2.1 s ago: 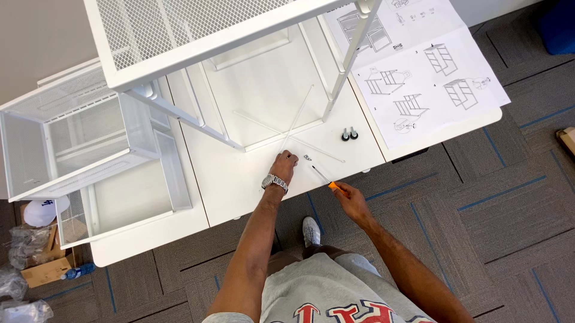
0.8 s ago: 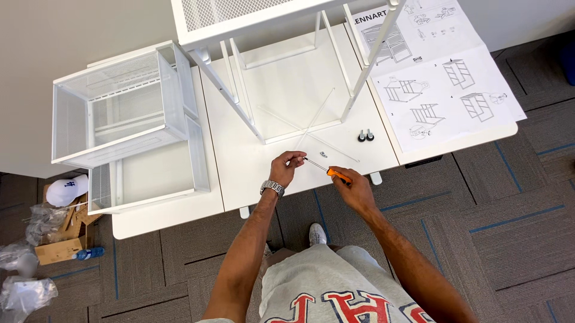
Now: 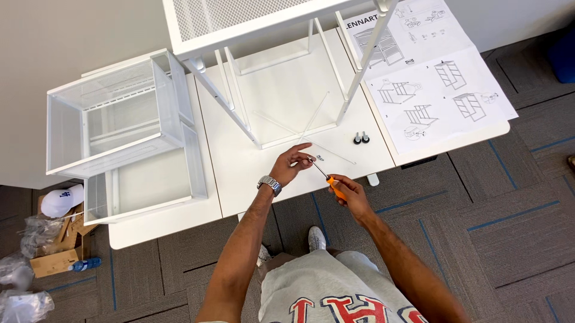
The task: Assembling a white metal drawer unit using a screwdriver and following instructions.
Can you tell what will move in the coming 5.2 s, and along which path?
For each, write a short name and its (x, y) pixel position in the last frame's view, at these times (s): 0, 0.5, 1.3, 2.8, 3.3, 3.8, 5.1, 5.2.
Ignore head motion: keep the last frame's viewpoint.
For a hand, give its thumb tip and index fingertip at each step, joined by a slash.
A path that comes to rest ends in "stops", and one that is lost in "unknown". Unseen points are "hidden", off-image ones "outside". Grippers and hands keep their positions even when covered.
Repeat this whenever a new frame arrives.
orange-handled screwdriver: (330, 180) (355, 179) (365, 171) (362, 163) (381, 118) (375, 97) (396, 105) (397, 103)
white X-shaped cross brace: (301, 135) (301, 135) (296, 142) (287, 192) (318, 167) (318, 147) (305, 120) (305, 120)
small silver screw: (310, 160) (338, 157) (351, 147) (378, 128) (401, 76) (389, 56) (376, 63) (377, 60)
left hand: (306, 160)/(309, 144) (287, 126)/(282, 133) (280, 131)/(281, 130) (269, 179)/(272, 177) (295, 157)/(297, 153) (281, 154)/(283, 156) (331, 91)/(336, 87) (331, 92)/(335, 87)
right hand: (335, 183)/(328, 177) (360, 182)/(353, 176) (372, 176)/(365, 169) (346, 164)/(345, 156) (361, 119)/(357, 121) (356, 101)/(352, 105) (398, 115)/(395, 98) (399, 112)/(395, 95)

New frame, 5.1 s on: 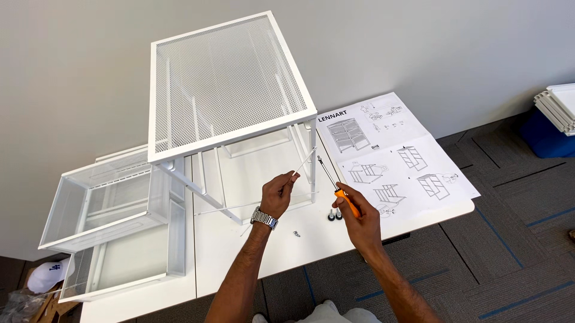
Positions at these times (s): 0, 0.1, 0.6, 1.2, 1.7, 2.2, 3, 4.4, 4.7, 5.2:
orange-handled screwdriver: (339, 191) (338, 189) (337, 183) (337, 182) (335, 182) (333, 179) stops
small silver screw: (319, 158) (319, 156) (316, 150) stops
right hand: (340, 199)/(338, 185) (339, 197)/(337, 183) (339, 191)/(337, 177) (339, 190)/(335, 177) (337, 191)/(336, 178) (334, 189)/(333, 176) (336, 192)/(342, 176) stops

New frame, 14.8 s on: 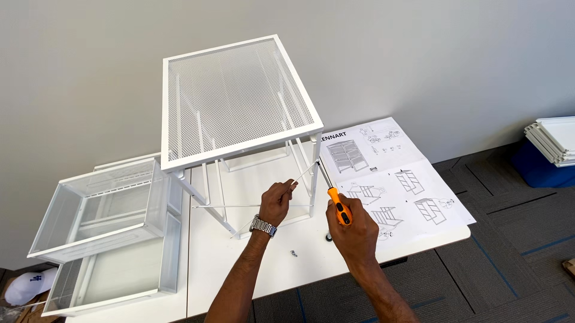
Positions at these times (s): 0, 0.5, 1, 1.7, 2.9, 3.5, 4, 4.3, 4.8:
orange-handled screwdriver: (332, 190) (335, 189) (336, 190) (336, 192) (349, 223) (341, 233) (331, 262) (333, 269) (340, 269)
left hand: (289, 188)/(295, 181) (291, 187)/(294, 182) (289, 188)/(294, 182) (292, 185)/(295, 180) (283, 197)/(283, 183) (282, 193)/(283, 183) (285, 240)/(285, 236) (292, 259)/(297, 253) (296, 260)/(299, 257)
right hand: (332, 204)/(341, 202) (336, 200)/(342, 200) (342, 200)/(342, 200) (339, 201)/(341, 198) (352, 231)/(346, 227) (344, 241)/(341, 238) (333, 266)/(335, 263) (333, 273)/(335, 269) (341, 274)/(344, 271)

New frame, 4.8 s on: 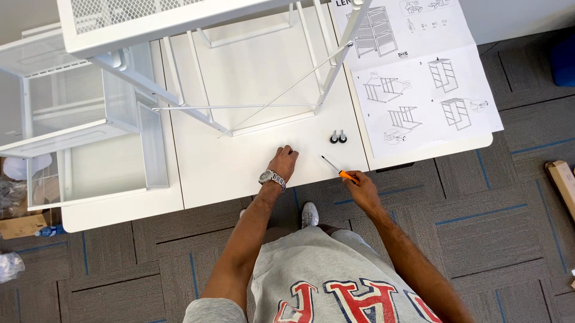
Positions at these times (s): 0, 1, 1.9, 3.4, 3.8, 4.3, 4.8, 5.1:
orange-handled screwdriver: (341, 173) (334, 171) (329, 170) (308, 169) (306, 164) (301, 159) (291, 160) (270, 155)
small silver screw: hidden (285, 152) (278, 154) (277, 148) (273, 143) (268, 135) (262, 127) (243, 119)
left hand: (293, 158)/(297, 155) (287, 152)/(288, 143) (277, 156)/(281, 150) (274, 142)/(280, 142) (268, 138)/(277, 137) (269, 138)/(278, 134) (206, 128)/(205, 122) (188, 102)/(159, 74)
right hand: (342, 178)/(345, 174) (335, 177)/(337, 172) (331, 176)/(332, 171) (316, 173)/(313, 164) (319, 163)/(307, 167) (314, 168)/(307, 159) (301, 170)/(295, 159) (278, 168)/(274, 157)

